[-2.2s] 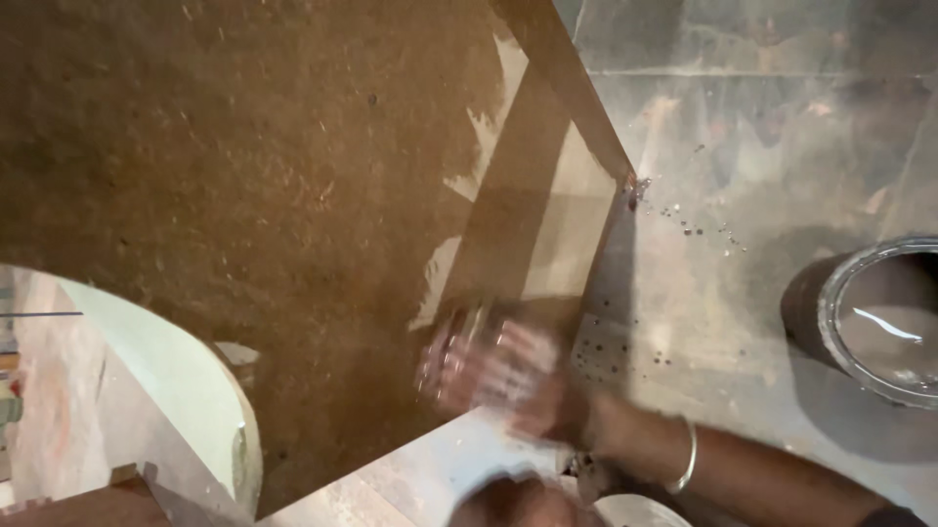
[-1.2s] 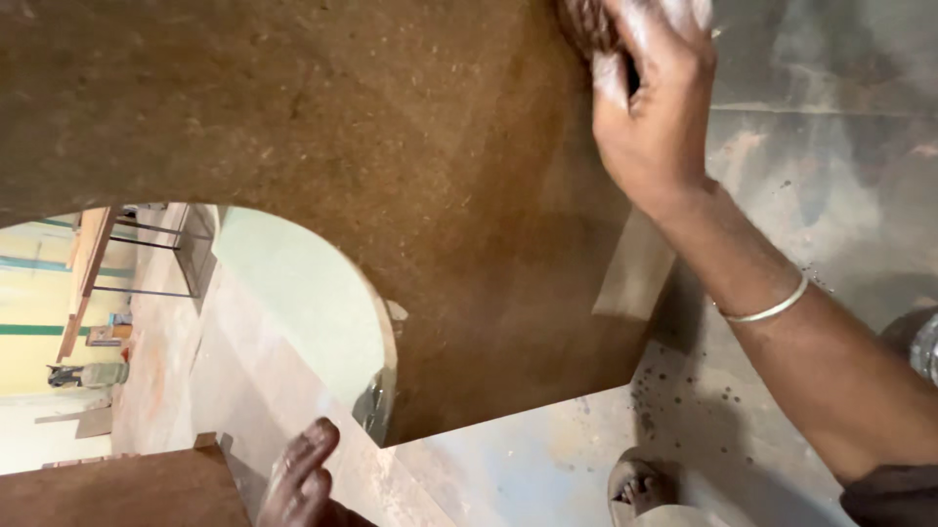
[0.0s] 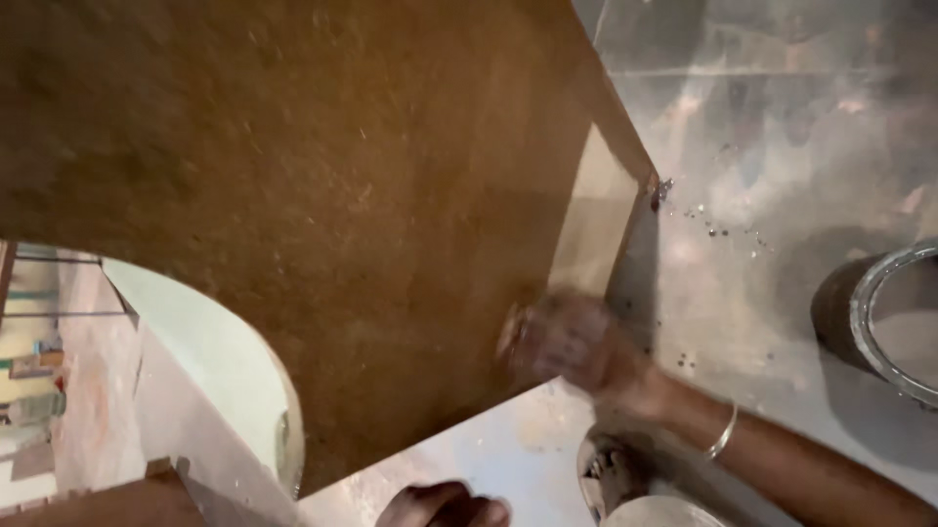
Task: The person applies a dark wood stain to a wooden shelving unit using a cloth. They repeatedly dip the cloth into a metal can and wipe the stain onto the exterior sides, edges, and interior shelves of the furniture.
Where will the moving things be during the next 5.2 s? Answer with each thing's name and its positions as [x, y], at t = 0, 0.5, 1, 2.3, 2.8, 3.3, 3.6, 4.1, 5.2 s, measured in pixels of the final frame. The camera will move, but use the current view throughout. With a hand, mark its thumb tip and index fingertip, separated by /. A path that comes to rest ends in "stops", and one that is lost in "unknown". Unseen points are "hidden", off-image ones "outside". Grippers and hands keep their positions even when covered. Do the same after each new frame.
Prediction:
stain-soaked cloth: [525, 337] [562, 346] [652, 157] [669, 111] [628, 231] [607, 315] [643, 348] outside [934, 322]
left hand: [485, 504]/[488, 471] [706, 391]/[711, 361] [756, 334]/[758, 313] [679, 328]/[685, 320] [672, 332]/[678, 324] [607, 339]/[620, 336] [611, 335]/[622, 330] [854, 324]/[761, 285] [855, 332]/[794, 283]
right hand: [546, 337]/[554, 284] [584, 361]/[568, 334] [664, 211]/[661, 163] [675, 141]/[681, 92] [667, 214]/[651, 187] [628, 316]/[613, 298] [661, 344]/[673, 304] outside [921, 318]/outside

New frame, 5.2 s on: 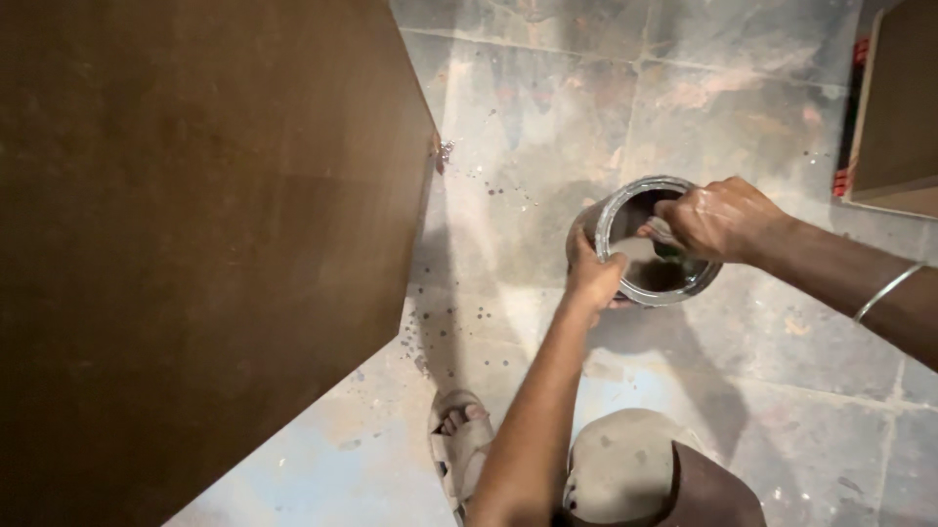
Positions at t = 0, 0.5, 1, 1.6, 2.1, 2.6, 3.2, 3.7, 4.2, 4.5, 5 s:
stain-soaked cloth: [667, 239] [665, 244] [647, 433] outside outside outside outside hidden hidden hidden hidden
metal stain can: [649, 242] [634, 242] [647, 443] outside outside [85, 330] [221, 127] [98, 144] outside outside outside
left hand: [622, 258]/[579, 226] [607, 263]/[565, 221] [595, 480]/[542, 397] outside outside outside outside unknown
right hand: [659, 237]/[674, 226] [664, 256]/[657, 225] [650, 466]/[638, 438] outside outside outside unknown

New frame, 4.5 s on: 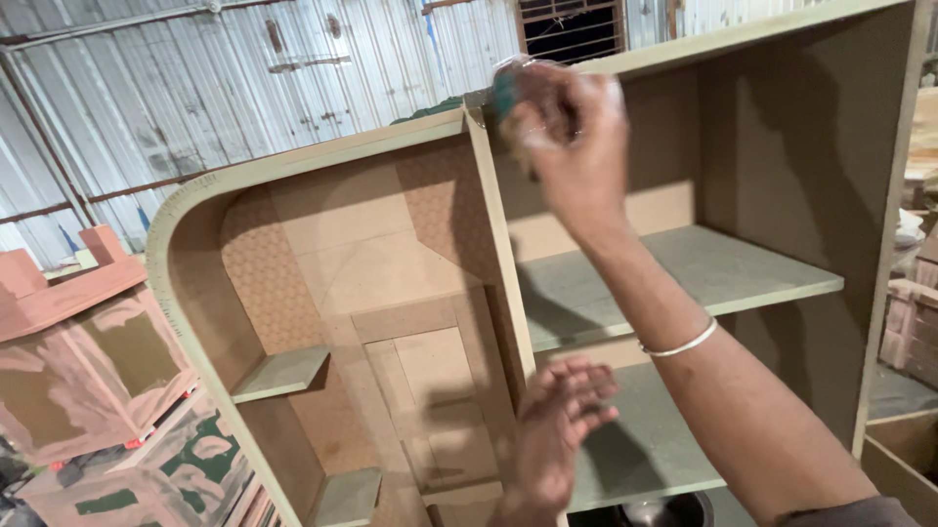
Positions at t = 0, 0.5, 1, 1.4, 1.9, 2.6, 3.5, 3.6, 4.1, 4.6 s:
stain-soaked cloth: [528, 105] [722, 53] [922, 18] [914, 0] [910, 36] [495, 257] [477, 214] [491, 260] [653, 500] [657, 506]
left hand: [570, 375]/[584, 364] [549, 318]/[564, 308] [605, 317]/[622, 310] [680, 302]/[695, 296] [616, 347]/[627, 333] [471, 394]/[484, 388] [488, 485]/[507, 481] [488, 502]/[509, 501] outside outside
right hand: [516, 115]/[529, 76] [724, 62]/[743, 35] outside outside [919, 47]/outside [503, 295]/[474, 237] [491, 239]/[491, 212] [505, 289]/[502, 259] [651, 510]/[649, 474] [636, 466]/[634, 448]

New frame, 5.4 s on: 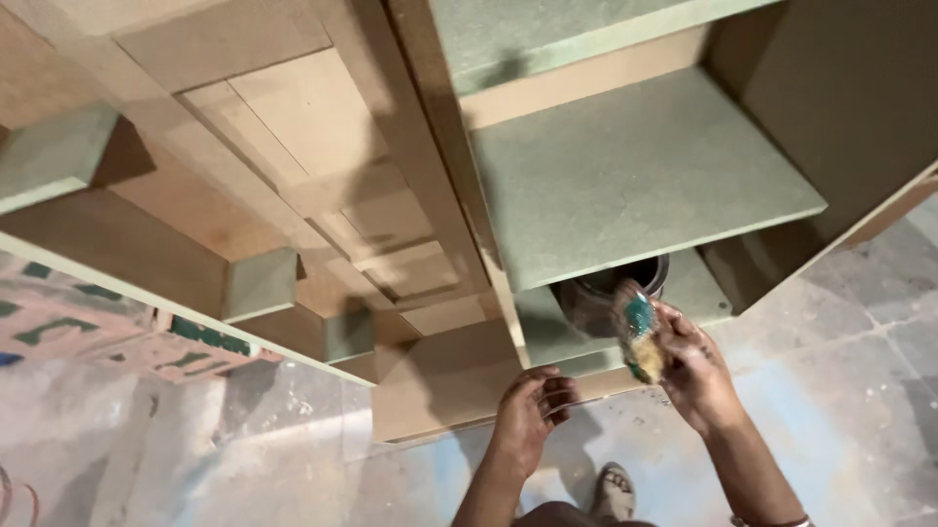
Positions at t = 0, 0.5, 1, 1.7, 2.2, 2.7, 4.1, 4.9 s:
stain-soaked cloth: [639, 331] [509, 326] [490, 260] [523, 354] [521, 394] [532, 385] [683, 371] [698, 374]
left hand: [538, 377]/[552, 372] [467, 405]/[486, 404] [462, 425]/[480, 426] [474, 459]/[486, 463] [470, 460]/[482, 462] [475, 464]/[485, 467] [519, 457]/[529, 459] [638, 441]/[645, 444]
right hand: [666, 340]/[651, 300] [501, 337]/[504, 310] [497, 290]/[494, 262] [512, 367]/[524, 357] [522, 392]/[531, 379] [525, 387]/[544, 378] [680, 369]/[697, 370] [701, 368]/[701, 368]

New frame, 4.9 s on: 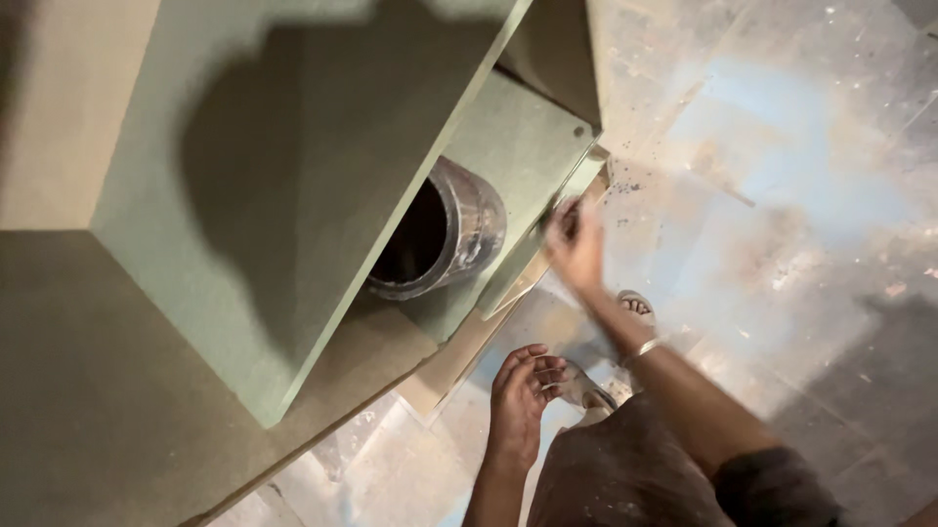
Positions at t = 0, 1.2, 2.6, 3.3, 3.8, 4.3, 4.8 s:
stain-soaked cloth: [561, 224] hidden [212, 407] outside outside outside outside
metal stain can: [437, 230] [451, 254] [439, 229] stops
left hand: [529, 358]/[541, 349] [402, 281]/[433, 254] [360, 356]/[380, 326] [344, 435]/[369, 406] [381, 413]/[408, 384] [383, 325]/[433, 298] [434, 293]/[460, 269]
right hand: [560, 217]/[560, 216] [438, 231]/[422, 216] [222, 422]/[184, 343] outside outside outside unknown

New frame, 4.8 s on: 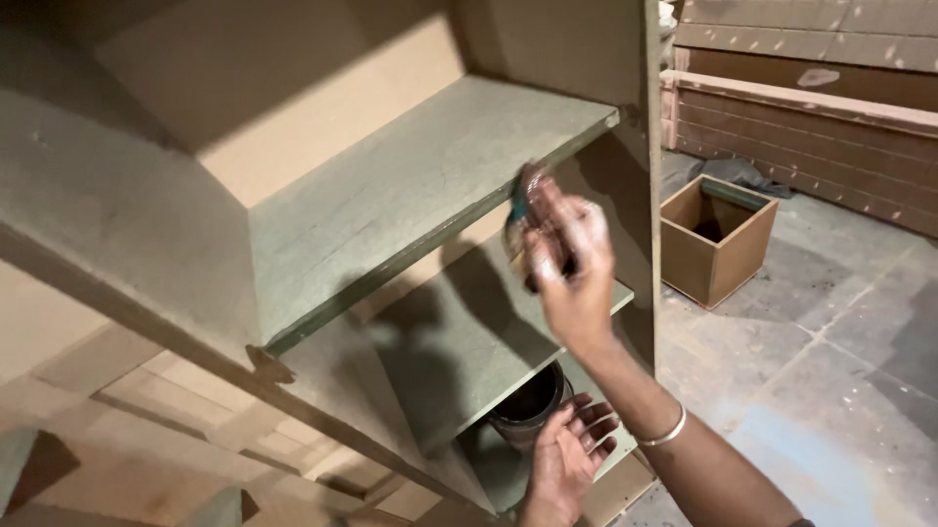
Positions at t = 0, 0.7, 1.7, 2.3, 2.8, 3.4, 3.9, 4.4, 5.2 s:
stain-soaked cloth: [533, 222] [605, 176] [464, 251] [549, 403] [559, 404] [569, 406] [450, 469] [432, 475] [544, 396]
left hand: [566, 407]/[584, 403] [562, 406]/[581, 401] [544, 422]/[565, 406] [512, 467]/[528, 458] [506, 471]/[520, 457] [514, 483]/[529, 474] outside outside outside
right hand: [538, 229]/[546, 180] [605, 166]/[624, 126] [456, 262]/[465, 209] [562, 416]/[549, 380] [487, 378]/[478, 358] [584, 405]/[561, 383] [452, 477]/[448, 452] [433, 485]/[434, 458] [537, 403]/[547, 390]

